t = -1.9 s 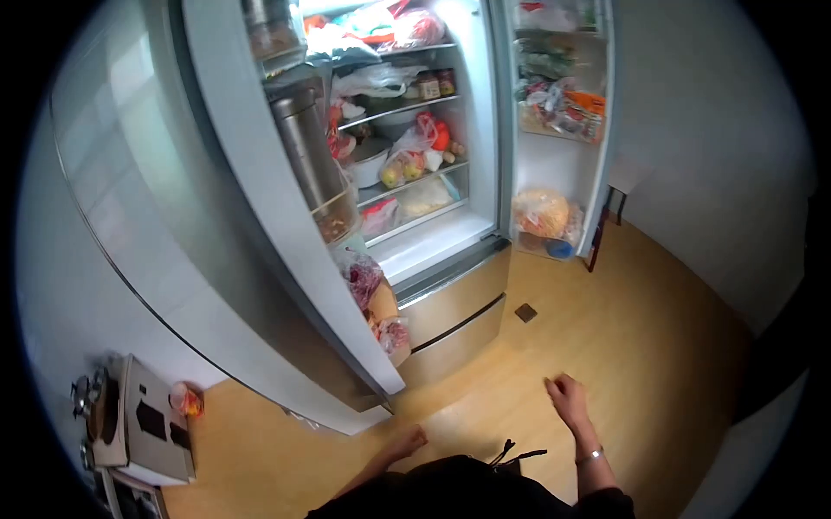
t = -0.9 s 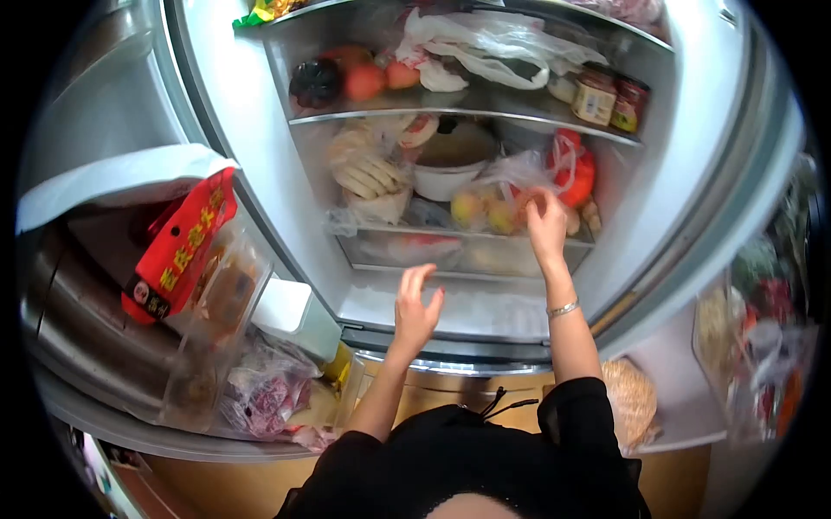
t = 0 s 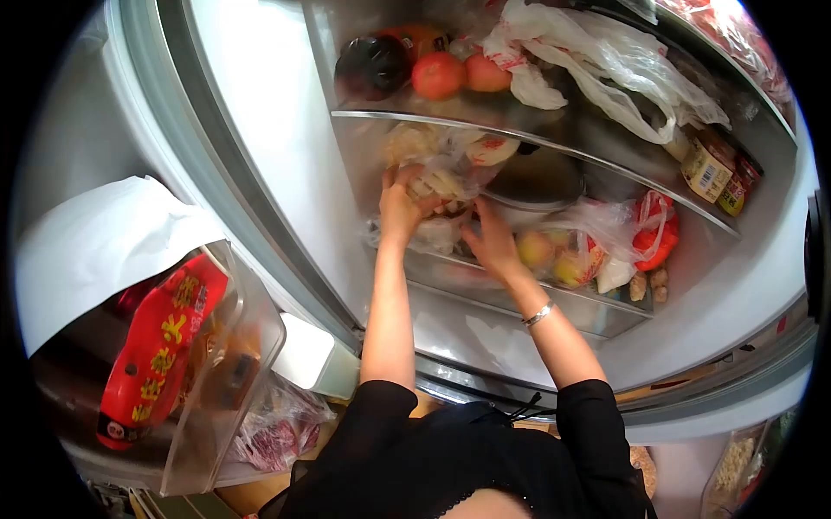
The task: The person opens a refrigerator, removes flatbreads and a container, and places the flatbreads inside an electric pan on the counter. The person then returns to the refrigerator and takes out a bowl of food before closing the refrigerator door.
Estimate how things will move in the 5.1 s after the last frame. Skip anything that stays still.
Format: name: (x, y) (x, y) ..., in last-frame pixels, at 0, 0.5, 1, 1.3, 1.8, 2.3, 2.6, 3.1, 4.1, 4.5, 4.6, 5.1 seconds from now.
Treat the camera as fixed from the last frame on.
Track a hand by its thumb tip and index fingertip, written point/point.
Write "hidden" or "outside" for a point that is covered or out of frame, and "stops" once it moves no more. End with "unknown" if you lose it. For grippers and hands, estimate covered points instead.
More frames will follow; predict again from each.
clear plastic bag of flatbreads: (439, 186) (435, 183) (422, 171) (413, 156) (417, 151) (419, 149) (420, 150) (418, 144) (420, 152) stops
plastic-wrapped bowl with red pattern: (438, 231) (438, 231) (438, 231) (438, 231) (434, 215) (431, 215) (435, 209) (439, 208) (432, 210) (425, 210) stops
left hand: (438, 201)/(420, 167) (431, 174)/(416, 163) (404, 164)/(400, 162) (397, 190)/(377, 184) (413, 238)/(408, 230) (427, 242)/(411, 212) (417, 230)/(418, 211) (421, 183)/(426, 172) (451, 221)/(410, 203) (449, 240)/(408, 202) (449, 238)/(404, 198) (444, 216)/(406, 195)
right hand: (467, 224)/(472, 197) (428, 224)/(458, 182) (419, 210)/(440, 165) (423, 179)/(446, 134) (426, 166)/(454, 135) (438, 157)/(458, 136) (435, 159)/(454, 141) (432, 156)/(458, 145) (431, 170)/(466, 126) (432, 179)/(466, 130) (433, 181)/(466, 130) (424, 183)/(455, 130)

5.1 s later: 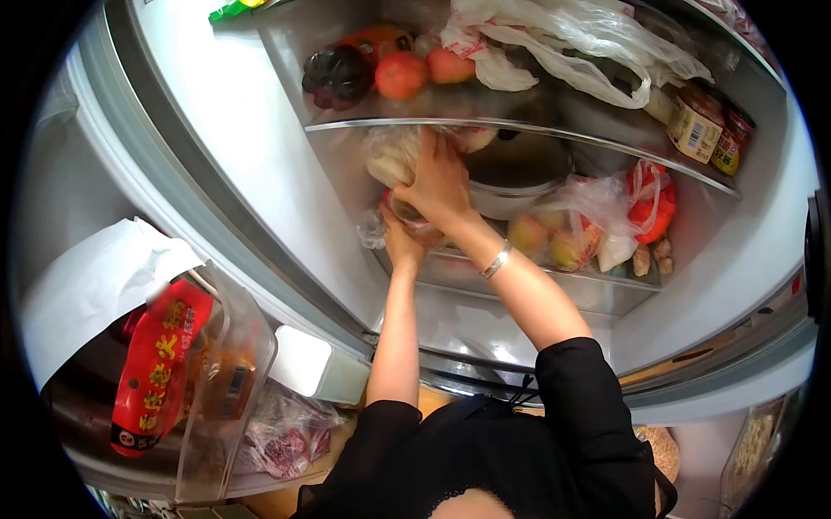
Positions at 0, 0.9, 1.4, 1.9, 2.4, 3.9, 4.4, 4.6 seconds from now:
clear plastic bag of flatbreads: (395, 154) (404, 175) (407, 178) (412, 174) (415, 175) (414, 170) (421, 192) (428, 191)
plastic-wrapped bowl with red pattern: (410, 213) (427, 228) (427, 228) (427, 228) (433, 219) (462, 272) (485, 305) (489, 306)
left hand: (431, 213)/(393, 197) (395, 172)/(391, 168) (394, 169)/(383, 167) (419, 176)/(379, 159) (400, 167)/(374, 156) (396, 157)/(383, 155) (424, 204)/(395, 190) (435, 205)/(378, 186)
right hand: (403, 183)/(426, 126) (421, 205)/(411, 174) (414, 159)/(431, 122) (426, 111)/(427, 112) (455, 226)/(475, 205) (492, 278)/(480, 275) (514, 310)/(502, 307) (518, 311)/(506, 308)

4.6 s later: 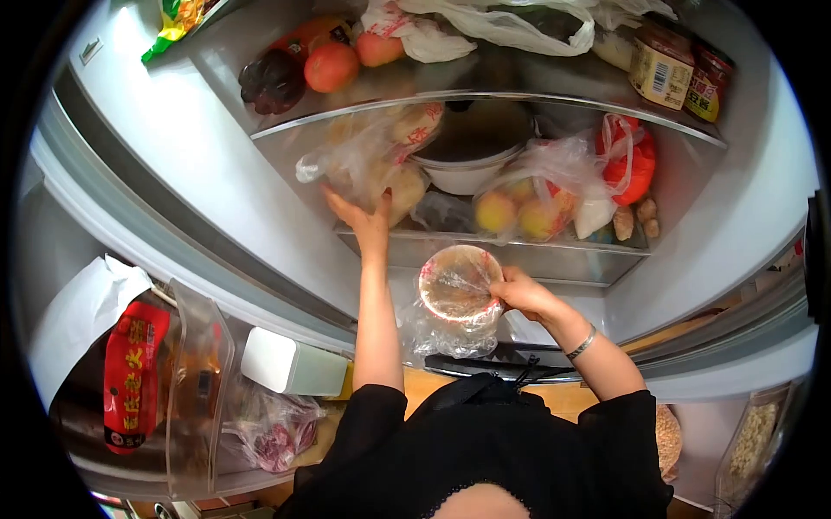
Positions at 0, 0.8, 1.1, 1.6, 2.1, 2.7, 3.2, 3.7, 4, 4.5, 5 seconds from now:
clear plastic bag of flatbreads: (380, 176) (385, 180) (384, 183) (385, 183) (368, 184) (354, 183) (352, 195) (362, 185) (349, 188) (366, 191) (356, 189)
plastic-wrapped bowl with red pattern: (460, 285) (480, 304) (482, 306) stops
left hand: (389, 189)/(331, 179) (349, 165)/(327, 162) (378, 156)/(360, 140) (369, 161)/(353, 155) (367, 182)/(356, 172) (358, 173)/(342, 157) (310, 146)/(310, 135) (328, 176)/(327, 171) (353, 167)/(352, 157) (329, 166)/(343, 155) (349, 169)/(339, 162)
right hand: (489, 289)/(478, 286) (499, 302)/(494, 302) (502, 307)/(494, 302) (504, 311)/(498, 299) (466, 271)/(472, 249) (412, 144)/(409, 129) (420, 142)/(410, 132) (364, 131)/(363, 125) (324, 181)/(317, 168) (369, 177)/(368, 179) (349, 132)/(343, 139)

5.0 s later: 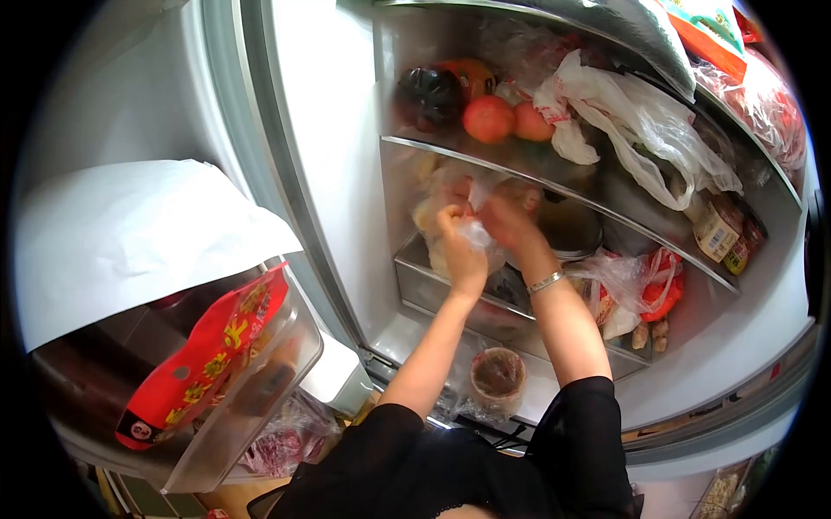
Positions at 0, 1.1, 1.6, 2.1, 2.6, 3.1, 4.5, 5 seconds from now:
clear plastic bag of flatbreads: (461, 236) (474, 239) (474, 235) (471, 233) (488, 245) (492, 246) (491, 249) (484, 249)
left hand: (473, 218)/(462, 206) (483, 202)/(490, 204) (428, 200)/(433, 190) (408, 215)/(407, 217) (489, 189)/(479, 173) (488, 229)/(482, 193) (458, 200)/(461, 194) (473, 205)/(474, 196)
right hand: (471, 182)/(458, 184) (490, 200)/(475, 190) (537, 192)/(540, 192) (543, 173)/(549, 176) (480, 200)/(477, 190) (499, 179)/(497, 177) (502, 220)/(494, 215) (476, 205)/(471, 196)

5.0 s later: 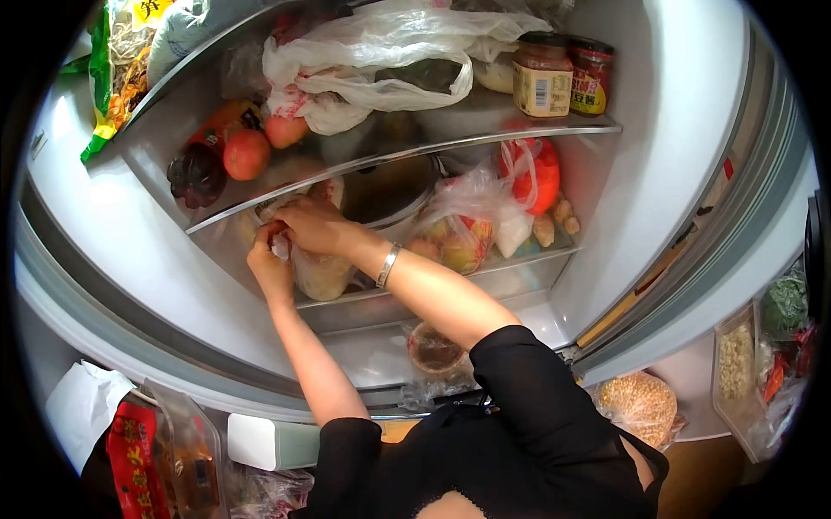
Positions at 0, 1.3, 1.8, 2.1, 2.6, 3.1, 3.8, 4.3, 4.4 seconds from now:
clear plastic bag of flatbreads: (316, 263) (320, 262) (326, 260) (327, 262) (336, 259) stops
white plastic bag with red print: (383, 62) (383, 62) (383, 62) (383, 62) (383, 62) (365, 92) (383, 99) stops
white bowl of cooked pumpkin and greens: hidden hidden hidden hidden hidden (374, 4) (390, 3) (407, 7) (405, 4)
left hand: (284, 233)/(280, 225) (297, 259)/(288, 239) (293, 256)/(289, 232) (299, 257)/(286, 224) (283, 179)/(250, 150) (346, 147)/(350, 112) (370, 25)/(354, 19) (399, 3)/outside outside
right hand: (288, 230)/(281, 224) (464, 340)/(469, 332) (455, 329)/(450, 314) (472, 262)/(462, 244) (432, 97)/outside (381, 144)/(349, 123) (403, 50)/(435, 22) (399, 24)/outside (397, 21)/outside

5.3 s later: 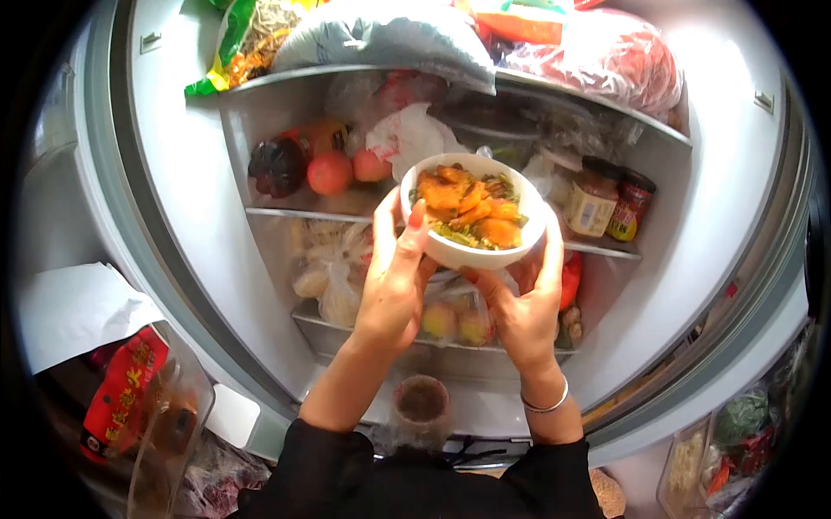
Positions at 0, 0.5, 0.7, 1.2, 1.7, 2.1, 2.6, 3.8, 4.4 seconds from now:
plastic-wrapped bowl with red pattern: (422, 404) (422, 404) (422, 404) (422, 404) (417, 393) (418, 394) (428, 397) (527, 147) (503, 100)
white bowl of cooked pumpkin and greens: (473, 210) (385, 326) (363, 351) (345, 422) (359, 429) (365, 423) (353, 415) stops
left hand: (411, 211)/(409, 181) (339, 344)/(361, 319) (327, 378)/(342, 352) (316, 443)/(321, 418) (332, 443)/(341, 423) (338, 435)/(351, 415) (329, 430)/(343, 408) (327, 428)/(343, 405) (326, 423)/(343, 400)
right hand: (473, 265)/(536, 203) (401, 383)/(443, 314) (436, 354)/(448, 315) (452, 396)/(462, 387) (439, 404)/(436, 390) (434, 409)/(429, 387) (447, 410)/(438, 397) (592, 144)/(562, 149) (543, 74)/(528, 90)

